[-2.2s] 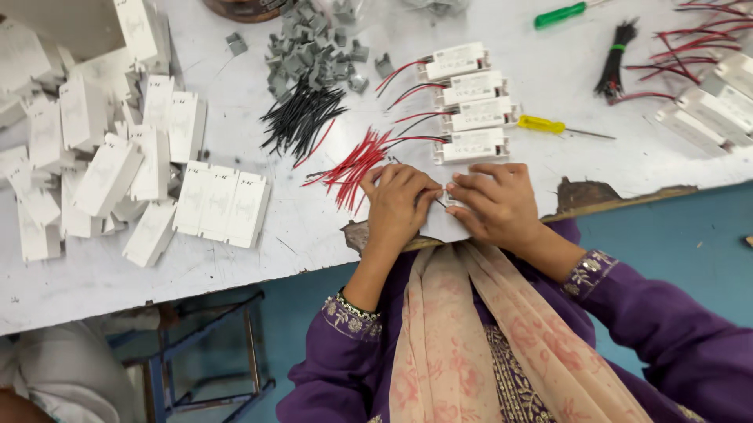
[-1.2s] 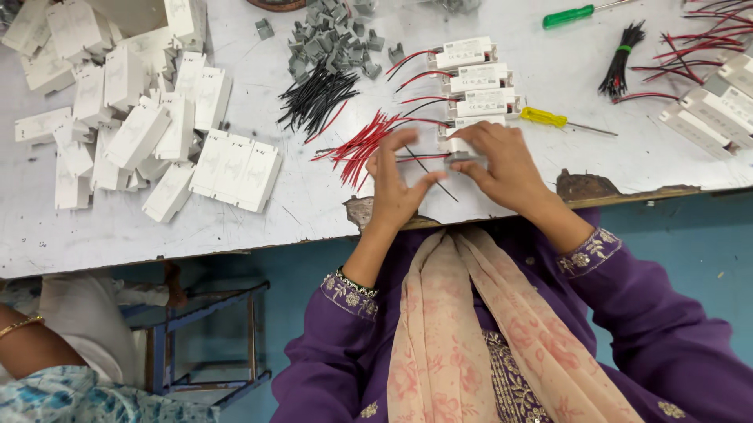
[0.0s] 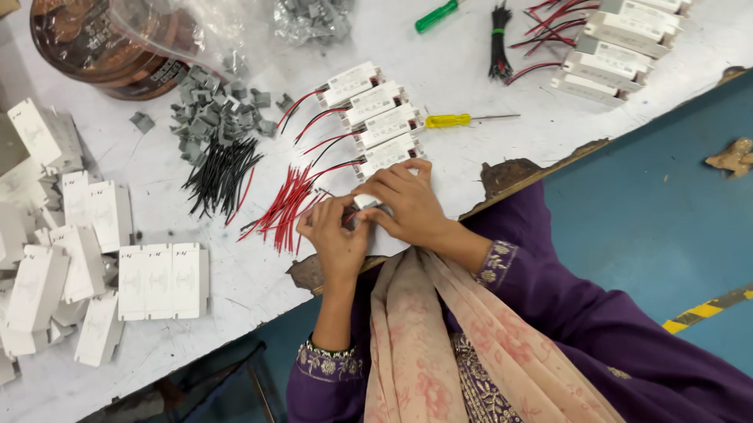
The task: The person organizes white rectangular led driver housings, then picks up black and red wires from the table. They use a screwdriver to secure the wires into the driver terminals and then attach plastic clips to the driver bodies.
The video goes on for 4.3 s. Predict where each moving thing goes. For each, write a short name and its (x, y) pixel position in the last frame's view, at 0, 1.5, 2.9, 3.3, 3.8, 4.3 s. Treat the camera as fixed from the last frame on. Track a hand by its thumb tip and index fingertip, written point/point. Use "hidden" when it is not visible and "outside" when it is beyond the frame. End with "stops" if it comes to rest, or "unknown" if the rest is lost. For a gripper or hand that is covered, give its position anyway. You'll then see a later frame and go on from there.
white LED driver with wires: (372, 196) (557, 114) (575, 98) stops
white LED driver with wires: (388, 156) (388, 156) (372, 153) (378, 150) (379, 163) (380, 167)
gray plastic clip: hidden hidden hidden hidden (254, 114) (286, 135)
left hand: (371, 209)/(355, 200) (364, 219)/(353, 208) (365, 206)/(356, 200) (356, 209)/(351, 203) (260, 124)/(247, 101) (288, 136)/(286, 122)
right hand: (360, 213)/(358, 189) (544, 128)/(557, 97) (381, 169)/(370, 150) (383, 167)/(375, 144) (386, 179)/(376, 155) (386, 182)/(378, 155)

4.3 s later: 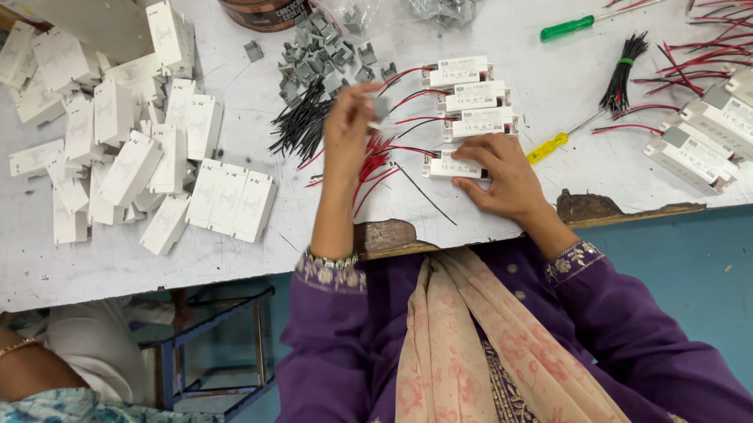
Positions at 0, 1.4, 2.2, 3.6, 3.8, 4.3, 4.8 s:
white LED driver with wires: (456, 166) (463, 181) (470, 170) (449, 178) (451, 178) (448, 181) (442, 181)
gray plastic clip: (378, 108) (419, 194) (483, 168) (465, 176) (452, 177) (448, 180) (444, 180)
left hand: (379, 110)/(382, 96) (431, 186)/(431, 176) (390, 266)/(407, 230) (427, 175)/(426, 168) (430, 178)/(428, 171) (430, 183)/(424, 175) (427, 184)/(420, 175)
right hand: (456, 182)/(458, 154) (468, 188)/(479, 164) (478, 179)/(480, 155) (456, 188)/(460, 162) (446, 193)/(449, 164) (444, 196)/(441, 168) (438, 193)/(443, 173)

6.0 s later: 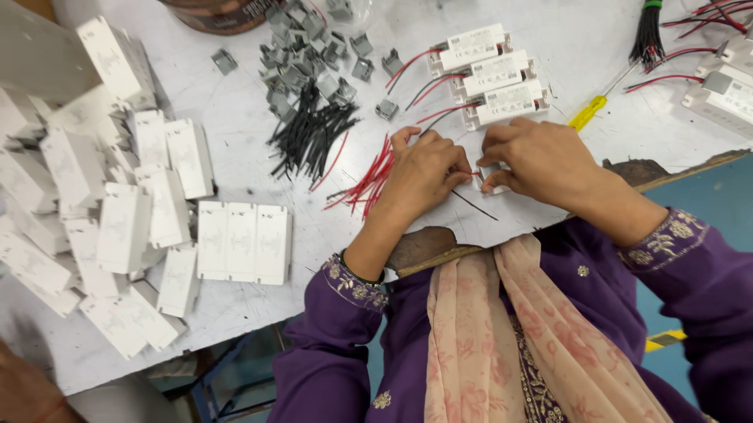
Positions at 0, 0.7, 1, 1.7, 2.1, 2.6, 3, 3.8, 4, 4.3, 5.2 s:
white LED driver with wires: (492, 180) (509, 179) (497, 171) (496, 160) (496, 156) (512, 166) (513, 165) outside outside outside outside
black wire bundle with green band: (648, 26) (648, 26) (648, 26) (648, 26) (648, 26) (648, 26) (648, 26) (648, 26) (648, 26) outside (590, 56)
gray plastic clip: (487, 175) (500, 170) (482, 181) (475, 167) (476, 161) (489, 170) (491, 167) outside outside outside (749, 53)
left hand: (469, 178)/(462, 171) (475, 177)/(469, 173) (497, 182)/(480, 156) (486, 172)/(477, 152) (479, 168)/(475, 150) (497, 175)/(490, 152) (497, 175)/(493, 152) (492, 158)/(481, 138) (491, 157)/(484, 142) (490, 156)/(484, 146) outside
right hand: (485, 185)/(486, 163) (495, 179)/(498, 147) (493, 180)/(490, 148) (482, 168)/(488, 147) (481, 160)/(489, 143) (487, 179)/(497, 144) (492, 175)/(495, 145) outside outside (610, 13)/outside outside

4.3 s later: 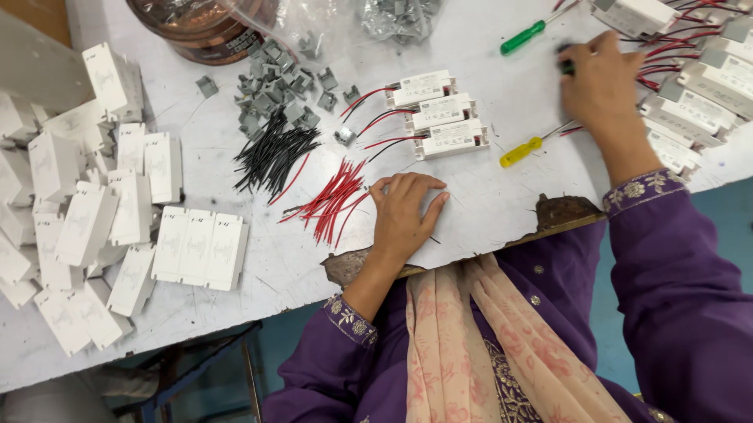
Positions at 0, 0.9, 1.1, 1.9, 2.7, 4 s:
white LED driver with wires: (635, 14) outside (658, 163) (613, 156) (587, 17) (587, 17)
black wire bundle with green band: (567, 63) (533, 112) stops
small bunch of red and black wires: (564, 6) (564, 6) outside outside (515, 78) (337, 176)
gray plastic clip: (605, 5) (663, 131) (676, 159) (608, 149) outside outside
left hand: (445, 196)/(440, 187) (542, 63)/(531, 47) (586, 3)/outside outside (509, 96)/(507, 79) (328, 182)/(328, 176)
right hand: (560, 83)/(561, 65) outside (661, 167)/(676, 149) (618, 159)/(635, 137) (688, 325)/(681, 335) (552, 287)/(540, 293)

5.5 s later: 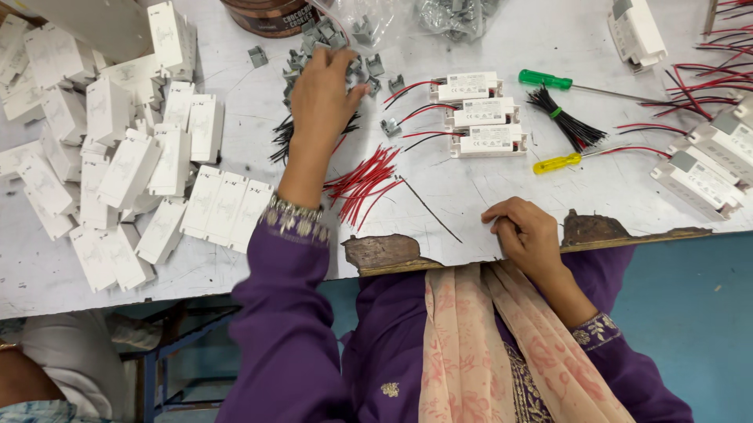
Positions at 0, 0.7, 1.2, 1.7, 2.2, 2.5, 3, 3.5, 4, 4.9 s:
white LED driver with wires: (489, 141) (489, 141) (489, 141) (489, 141) (489, 141) (489, 141) (489, 141) (489, 141) (489, 141) (503, 186)
yellow-handled screwdriver: (572, 159) (572, 159) (560, 145) (580, 121) (532, 59) (479, 46) (455, 74) stops
black wire bundle with green band: (562, 119) (562, 119) (562, 119) (544, 109) (490, 52) (418, 54) stops
gray plastic clip: hidden (369, 62) (437, 125) (454, 150) (488, 203) (486, 197) (483, 176) (478, 157) (453, 102) (508, 161)
gray plastic clip: hidden hidden (426, 134) (440, 158) (472, 189) (470, 184) (463, 173) (451, 159) (408, 130) hidden
left hand: (363, 91)/(350, 61) (371, 57)/(367, 39) (431, 106)/(449, 108) (456, 135)/(468, 138) (495, 192)/(497, 198) (494, 188)/(496, 191) (484, 165)/(490, 170) (471, 151)/(479, 156) (430, 117)/(425, 119) (474, 171)/(470, 163)
right hand: (506, 219)/(489, 217) (508, 212)/(494, 206) (555, 166)/(556, 156) (569, 130)/(581, 116) (508, 80)/(524, 61) (474, 57)/(473, 35) (462, 79)/(463, 70) (480, 165)/(479, 137) (452, 104)/(462, 90) (515, 166)/(509, 148)

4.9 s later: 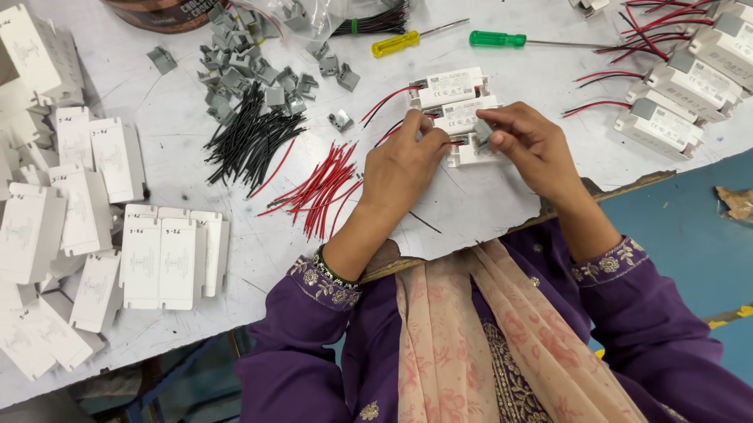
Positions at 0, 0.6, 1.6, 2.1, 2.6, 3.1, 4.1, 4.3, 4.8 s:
white LED driver with wires: (475, 149) (485, 165) (476, 167) (472, 165) (470, 165) (472, 168) (503, 163) (487, 157) (473, 145)
gray plastic clip: (482, 130) (497, 135) (474, 155) (465, 154) (462, 157) (463, 160) (491, 166) (479, 166) (470, 150)
gray plastic clip: hidden hidden hidden hidden hidden (418, 158) (404, 116) stops
left hand: (448, 148)/(443, 141) (457, 151)/(453, 142) (440, 164)/(435, 158) (440, 164)/(435, 158) (440, 167)/(434, 160) (439, 165)/(429, 158) (482, 183)/(473, 148) (480, 187)/(467, 149) (459, 157)/(453, 131)
right hand: (491, 135)/(481, 115) (514, 127)/(500, 120) (472, 168)/(470, 140) (464, 165)/(459, 140) (460, 167)/(459, 148) (456, 169)/(460, 149) (486, 170)/(490, 138) (478, 166)/(480, 137) (462, 158)/(464, 124)

